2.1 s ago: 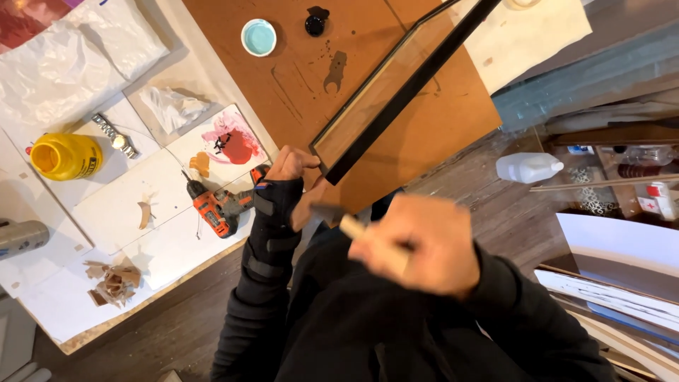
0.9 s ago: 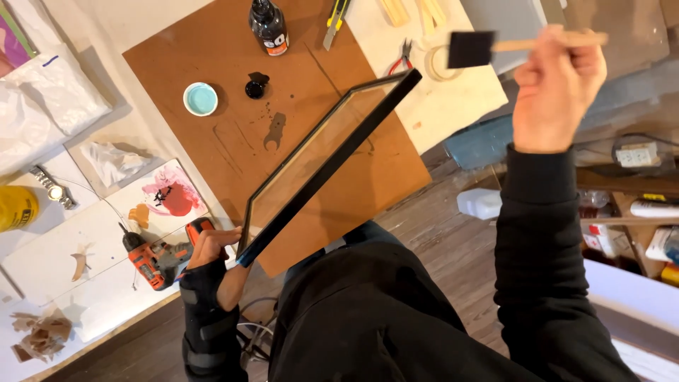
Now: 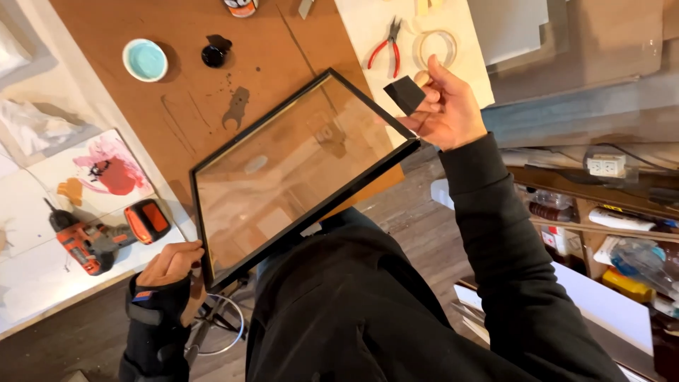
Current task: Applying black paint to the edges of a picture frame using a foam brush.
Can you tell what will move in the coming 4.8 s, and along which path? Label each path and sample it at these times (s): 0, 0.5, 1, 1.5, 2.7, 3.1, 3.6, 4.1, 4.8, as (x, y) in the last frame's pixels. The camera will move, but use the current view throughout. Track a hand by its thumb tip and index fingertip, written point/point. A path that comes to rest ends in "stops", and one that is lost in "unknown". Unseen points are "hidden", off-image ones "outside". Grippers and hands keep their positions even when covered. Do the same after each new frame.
black picture frame with glass: (297, 175) (289, 151) (280, 131) (275, 159) (276, 161) (277, 154) (284, 155) (288, 160) (285, 162)
foam brush with wooden handle: (416, 87) (408, 99) (394, 108) (388, 145) (246, 46) (406, 107) (415, 116) (397, 125) (412, 144)
left hand: (193, 269)/(197, 254) (208, 246)/(200, 221) (208, 213)/(205, 195) (217, 227)/(207, 204) (219, 227)/(207, 204) (220, 222)/(205, 200) (222, 222)/(212, 206) (224, 229)/(215, 216) (211, 238)/(206, 230)
right hand: (437, 55)/(439, 92) (427, 70)/(431, 97) (414, 83)/(420, 108) (404, 122)/(405, 132) (269, 54)/(271, 44) (428, 116)/(422, 122) (443, 121)/(432, 129) (423, 113)/(417, 122) (436, 127)/(425, 131)

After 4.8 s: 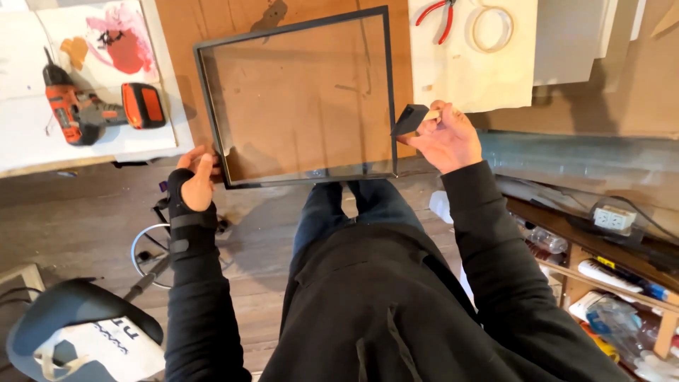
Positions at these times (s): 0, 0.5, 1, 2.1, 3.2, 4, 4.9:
black picture frame with glass: (299, 101) (309, 113) (315, 117) (294, 119) (298, 111) (290, 111) (285, 109)
foam brush with wooden handle: (424, 117) (427, 127) (429, 132) (456, 66) (412, 89) (417, 119) (428, 185)
left hand: (206, 158)/(204, 151) (362, 213)/(368, 197) (403, 181)/(399, 161) (380, 208)/(366, 180) (375, 210)/(363, 177) (373, 210)/(357, 178) (374, 209)/(371, 222)
right hand: (452, 106)/(440, 107) (459, 105)/(448, 115) (458, 105)/(437, 112) (481, 62)/(481, 57) (421, 99)/(445, 86) (430, 153)/(446, 142) (433, 207)/(451, 196)

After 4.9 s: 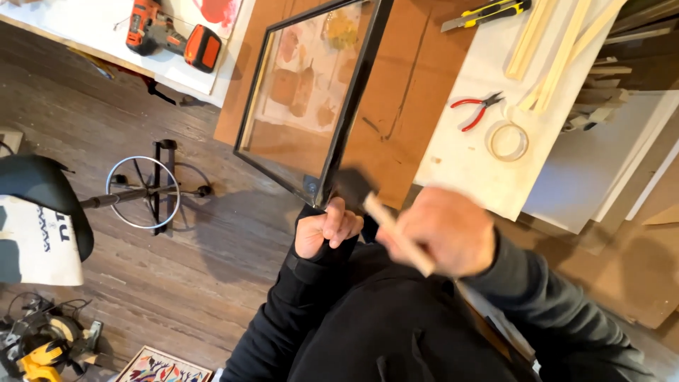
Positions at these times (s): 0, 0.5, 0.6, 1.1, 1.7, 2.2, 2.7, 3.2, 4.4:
foam brush with wooden handle: (384, 219) (375, 217) (381, 180) (361, 228) (362, 225) (352, 264) (367, 231) (371, 221) (413, 115)
left hand: (333, 223)/(324, 232) (330, 220)/(327, 221) (330, 217)/(333, 196) (337, 214)/(332, 222) (333, 214)/(322, 229) (330, 204)/(327, 205) (331, 215)/(322, 216) (332, 215)/(327, 209) (330, 224)/(329, 189)
right hand: (378, 242)/(397, 239) (371, 254)/(392, 258) (375, 222)/(396, 230) (357, 247)/(378, 250) (353, 267)/(372, 268) (354, 275)/(374, 279) (360, 271)/(379, 272) (362, 255)/(384, 256) (421, 113)/(422, 117)

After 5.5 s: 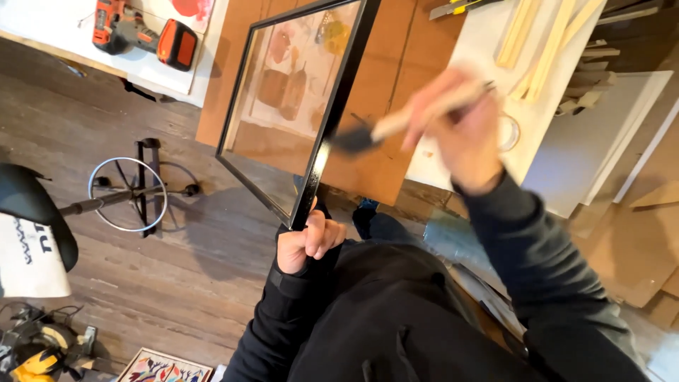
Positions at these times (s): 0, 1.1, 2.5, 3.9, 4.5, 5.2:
black picture frame with glass: (294, 104) (294, 104) (304, 110) stops
foam brush with wooden handle: (403, 120) (429, 84) (443, 34) (476, 5) (447, 48) (442, 48)
left hand: (314, 235)/(313, 211) (316, 236)/(313, 216) (324, 245)/(326, 208) (324, 245)/(323, 217) (326, 247)/(327, 209) (325, 248)/(327, 210)
right hand: (423, 98)/(430, 101) (446, 77)/(446, 83) (464, 17)/(464, 26) (478, 5)/(484, 12) (438, 56)/(457, 58) (434, 57)/(452, 61)

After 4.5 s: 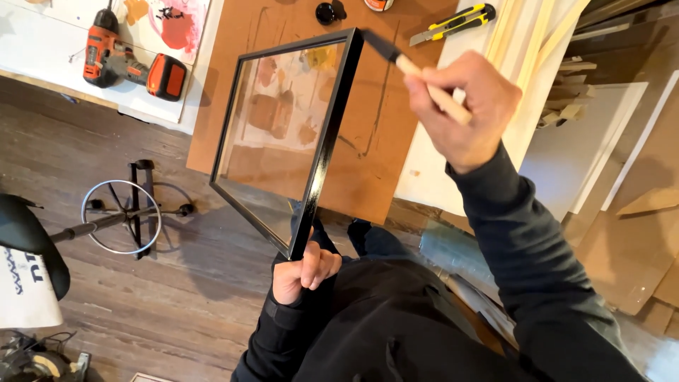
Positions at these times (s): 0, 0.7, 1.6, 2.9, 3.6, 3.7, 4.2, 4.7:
black picture frame with glass: (284, 136) (283, 138) (281, 137) (273, 140) (280, 135) (282, 135) (290, 138) (308, 152)
foam brush with wooden handle: (416, 73) (411, 73) (384, 163) (384, 124) (356, 305) (366, 273) (430, 258) (390, 195)
left hand: (313, 265)/(313, 229) (313, 267)/(313, 229) (311, 267)/(309, 228) (309, 268)/(305, 246) (319, 247)/(313, 243) (321, 258)/(310, 269) (341, 256)/(340, 225) (361, 268)/(365, 225)
right hand: (408, 81)/(426, 83) (404, 82)/(421, 85) (386, 168)/(394, 174) (380, 125)/(398, 125) (344, 329)/(361, 322) (354, 297)/(376, 295) (448, 260)/(456, 265) (406, 185)/(409, 191)

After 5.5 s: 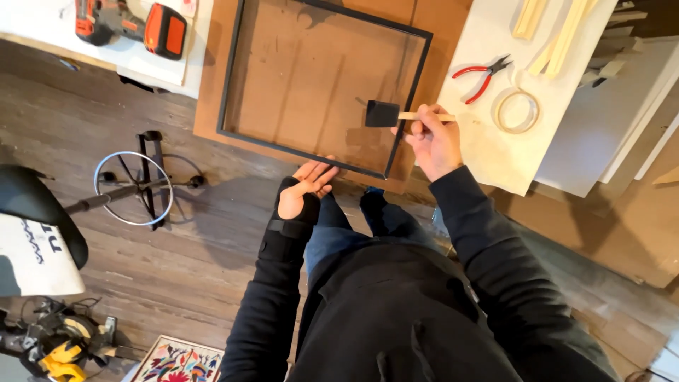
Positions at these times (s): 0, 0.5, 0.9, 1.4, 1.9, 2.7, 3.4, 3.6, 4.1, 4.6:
black picture frame with glass: (321, 83) (327, 91) (335, 102) stops
foam brush with wooden handle: (410, 116) (435, 86) outside outside outside (455, 187) (473, 167) (470, 166) (448, 159) (435, 164)
left hand: (313, 183)/(321, 158) (297, 183)/(313, 163) (250, 189)/(258, 186) (244, 234)/(250, 230) (254, 222)/(258, 217) (239, 190)/(246, 188) (247, 220)/(250, 216) (288, 249)/(287, 241) (330, 281)/(326, 271) (338, 281)/(335, 272)
right hand: (425, 109)/(429, 118) (451, 84)/(454, 90) outside outside outside (459, 197)/(468, 191) (477, 172)/(480, 165) (475, 167)/(476, 159) (453, 155)/(451, 151) (439, 162)/(438, 158)

